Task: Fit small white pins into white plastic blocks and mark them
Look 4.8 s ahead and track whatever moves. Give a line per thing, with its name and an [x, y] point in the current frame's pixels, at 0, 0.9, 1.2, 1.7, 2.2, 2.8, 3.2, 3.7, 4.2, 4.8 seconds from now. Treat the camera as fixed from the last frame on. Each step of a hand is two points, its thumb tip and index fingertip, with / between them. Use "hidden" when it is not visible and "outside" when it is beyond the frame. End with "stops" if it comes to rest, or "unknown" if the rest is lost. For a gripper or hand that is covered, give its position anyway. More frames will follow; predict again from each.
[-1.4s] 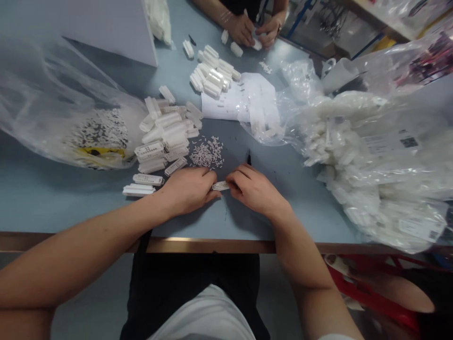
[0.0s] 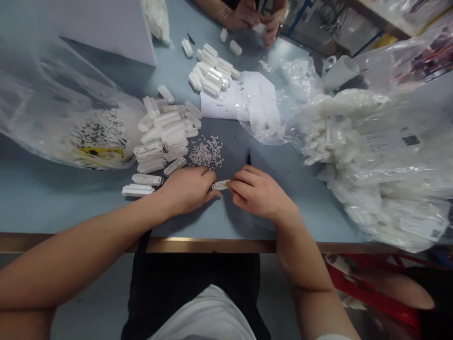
right hand: [235, 188]/[229, 187] [227, 159]/[223, 161] [232, 162]/[227, 162] [232, 180]/[229, 184] [233, 187]/[228, 188] [229, 170]/[224, 169] [229, 167]/[226, 167] [230, 179]/[230, 181] [232, 180]/[228, 184] [235, 178]/[226, 178]

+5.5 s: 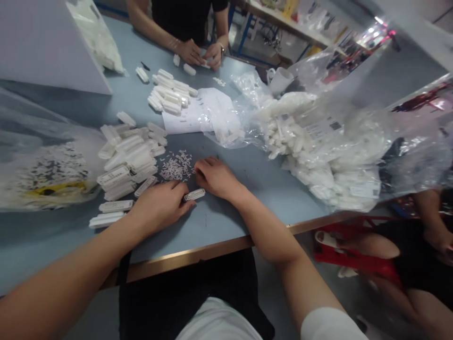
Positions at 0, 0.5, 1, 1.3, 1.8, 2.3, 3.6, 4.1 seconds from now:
right hand: [200, 173]/[196, 176] [212, 179]/[204, 177] [208, 189]/[206, 193] [206, 191]/[205, 194] [204, 190]/[202, 192] [207, 180]/[201, 181] [204, 173]/[198, 175] [209, 172]/[201, 172]

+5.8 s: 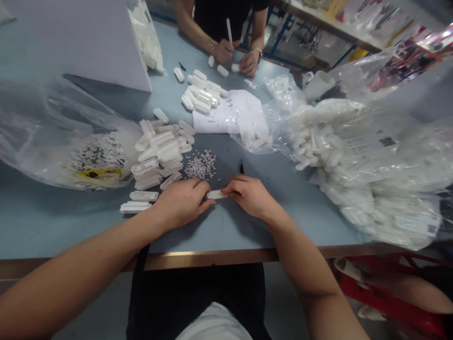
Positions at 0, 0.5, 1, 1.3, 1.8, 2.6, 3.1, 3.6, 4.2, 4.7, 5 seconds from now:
right hand: [228, 191]/[224, 195] [225, 198]/[221, 196] [225, 179]/[220, 181] [228, 179]/[223, 179] [232, 187]/[223, 188] [241, 184]/[228, 182] [227, 191]/[222, 194] stops

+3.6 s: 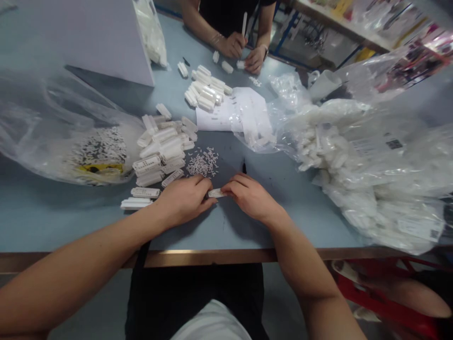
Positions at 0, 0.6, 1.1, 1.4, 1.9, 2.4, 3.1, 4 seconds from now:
right hand: [226, 191]/[223, 194] [229, 193]/[226, 194] [230, 194]/[225, 196] [229, 193]/[225, 194] [228, 193]/[225, 195] [229, 196]/[221, 193] [227, 172]/[224, 174] [238, 174]/[228, 170]

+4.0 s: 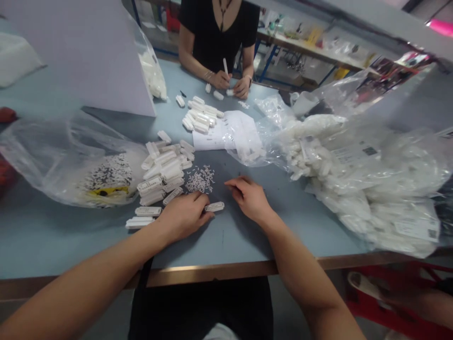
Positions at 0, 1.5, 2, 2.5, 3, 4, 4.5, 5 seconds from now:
right hand: [234, 187]/[224, 185] [226, 206]/[221, 206] [226, 207]/[219, 207] [226, 214]/[216, 207] [226, 212]/[216, 206] [228, 191]/[223, 191] [233, 192]/[224, 190] [229, 196]/[226, 196]

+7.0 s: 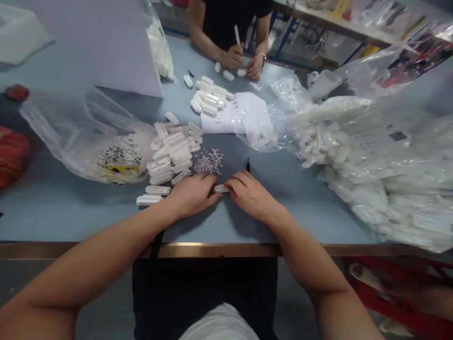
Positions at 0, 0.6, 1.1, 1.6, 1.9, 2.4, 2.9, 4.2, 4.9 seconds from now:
right hand: [230, 187]/[226, 190] [230, 190]/[226, 191] [228, 191]/[225, 190] [231, 193]/[223, 187] [235, 189]/[225, 183] [231, 193]/[224, 188] [234, 186]/[225, 182] [238, 163]/[236, 165] [243, 180]/[238, 177]

